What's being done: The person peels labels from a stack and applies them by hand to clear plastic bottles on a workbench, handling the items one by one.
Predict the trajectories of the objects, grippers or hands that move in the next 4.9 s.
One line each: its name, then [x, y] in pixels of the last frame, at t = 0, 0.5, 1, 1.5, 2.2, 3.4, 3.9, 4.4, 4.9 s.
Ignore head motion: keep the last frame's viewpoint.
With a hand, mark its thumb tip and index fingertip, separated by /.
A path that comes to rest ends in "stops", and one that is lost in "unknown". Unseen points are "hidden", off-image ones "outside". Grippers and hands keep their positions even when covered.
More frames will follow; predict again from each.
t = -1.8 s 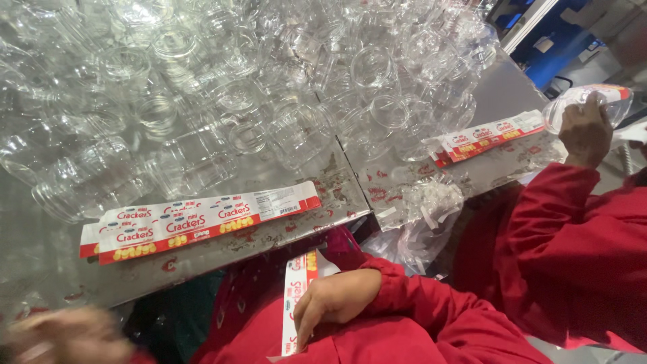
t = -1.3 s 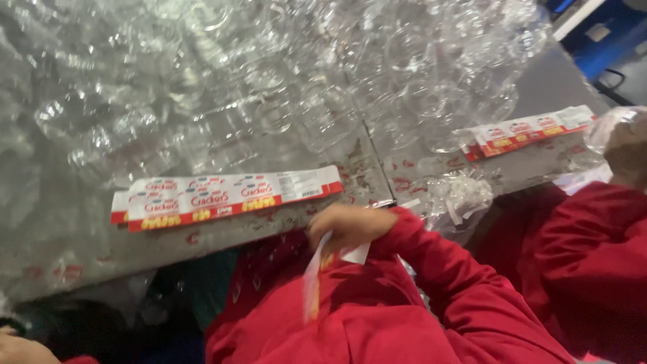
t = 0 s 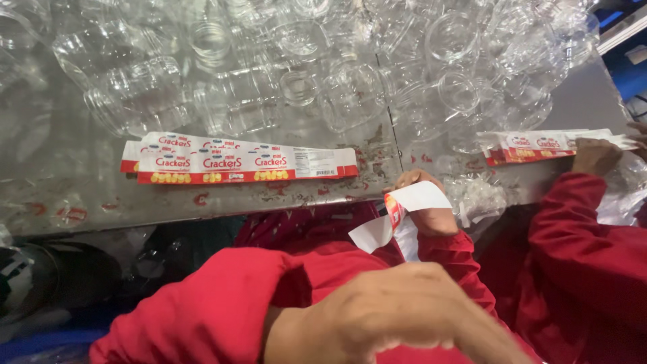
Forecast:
red and white Crackers label: [398, 210] [395, 212] [514, 215] [486, 201] [405, 200] [343, 224] [324, 201] [336, 200] hidden
clear plastic jar: [239, 99] [239, 99] [239, 99] [233, 102] [324, 229] [329, 234] [314, 192] [321, 208] hidden
left hand: outside/[454, 362] [421, 276]/[355, 119] [243, 134]/[233, 65] [252, 137]/[231, 79] [317, 217]/[311, 177] [298, 225]/[299, 193] [303, 225]/[287, 220] [313, 248]/[295, 242] [167, 298]/[140, 269]
right hand: [407, 185]/[409, 186] [426, 177]/[419, 182] [597, 210]/[582, 210] [506, 185]/[495, 178] [425, 189]/[423, 184] [353, 233]/[353, 218] [335, 225]/[335, 217] [350, 204]/[354, 181] [327, 180]/[326, 150]

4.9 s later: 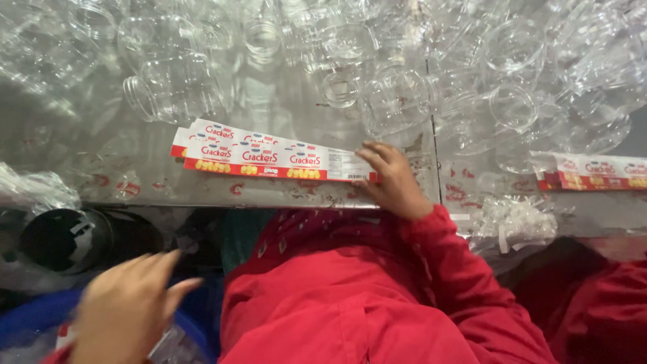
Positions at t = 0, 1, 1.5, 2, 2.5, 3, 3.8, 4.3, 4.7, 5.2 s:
red and white Crackers label: [278, 160] [283, 160] [248, 158] [354, 195] [364, 189] [362, 188] [360, 215] [362, 220] stops
left hand: [196, 286]/[174, 257] [319, 182]/[317, 177] [166, 150]/[150, 144] [349, 233]/[347, 227] [352, 228]/[352, 223] [345, 218]/[340, 209] [365, 233]/[365, 231] [366, 242]/[368, 236] [363, 240]/[368, 223] [363, 255]/[370, 241]
right hand: [357, 184]/[357, 154] [368, 191]/[362, 182] [362, 189]/[365, 172] [372, 219]/[375, 193] [357, 230]/[361, 211] [394, 204]/[389, 201] [381, 228]/[381, 217] [369, 235]/[374, 225] [405, 222]/[406, 217] [475, 205]/[467, 214]

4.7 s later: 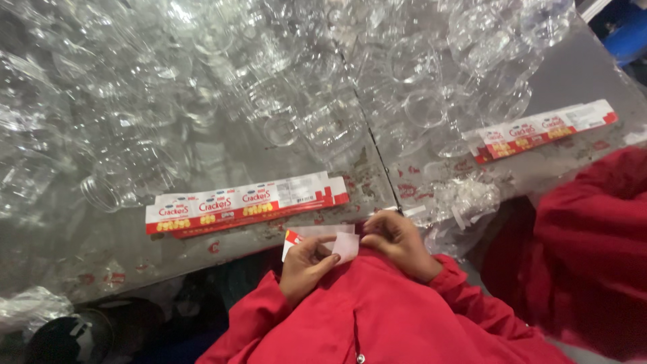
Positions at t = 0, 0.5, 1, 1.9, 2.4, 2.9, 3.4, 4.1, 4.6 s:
red and white Crackers label: [321, 241] [313, 243] [295, 245] [308, 253] [381, 227] [424, 225] [349, 205] [297, 234] [300, 245]
clear plastic jar: [280, 128] [280, 128] [280, 128] [280, 128] [276, 125] [238, 157] [302, 256] [309, 254] [311, 255]
left hand: [337, 259]/[338, 241] [340, 272]/[342, 258] [339, 268]/[344, 253] [323, 245]/[321, 243] [318, 166]/[303, 136] [264, 180]/[240, 135] [293, 242]/[288, 220] [269, 238]/[286, 210] [289, 252]/[281, 214]
right hand: [369, 232]/[370, 227] [426, 200]/[422, 210] [362, 251]/[357, 219] [446, 214]/[434, 201] [377, 238]/[368, 237] [437, 199]/[434, 191] [391, 204]/[387, 201] [343, 229]/[335, 220] [344, 243]/[340, 234]

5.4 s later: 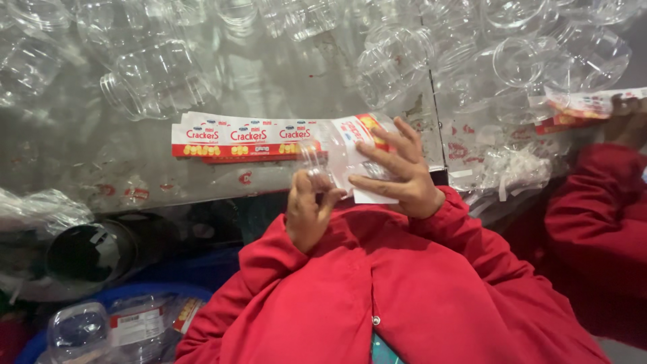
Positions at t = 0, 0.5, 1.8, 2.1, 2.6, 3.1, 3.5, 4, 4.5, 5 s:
red and white Crackers label: [364, 154] [370, 164] [245, 75] stops
clear plastic jar: [349, 157] [353, 166] [232, 55] stops
red and white Crackers label: [265, 139] [265, 139] [261, 143] [274, 156] [298, 153] [296, 157] [306, 166] [307, 168] [343, 189] [360, 184]
left hand: [342, 189]/[323, 184] [348, 195]/[332, 185] [318, 155]/[316, 158] [333, 175]/[330, 169] [354, 192]/[355, 181] [355, 194]/[355, 180] [356, 197]/[354, 174] [356, 198]/[356, 179] [346, 200]/[342, 197] [335, 183]/[328, 189]
right hand: [362, 194]/[355, 176] [381, 145]/[378, 128] [355, 164]/[354, 141] [363, 172]/[361, 163] [352, 184]/[352, 166] [361, 177]/[362, 165] [416, 141]/[409, 147] [379, 158]/[380, 158] [403, 180]/[407, 175] [410, 175]/[409, 167]

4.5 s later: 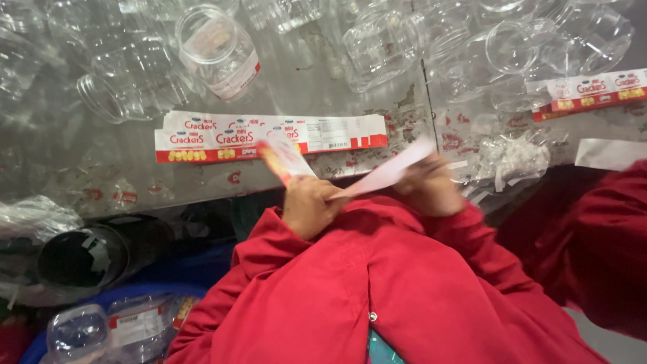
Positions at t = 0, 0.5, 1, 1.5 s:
red and white Crackers label: [339, 187] [355, 182] [356, 174] [373, 178]
left hand: [343, 196]/[340, 193] [332, 180]/[325, 186] [364, 195]/[367, 188] [372, 195]/[370, 180]
right hand: [401, 174]/[405, 168] [408, 169]/[407, 161] [376, 183]/[374, 172] [395, 173]/[396, 170]

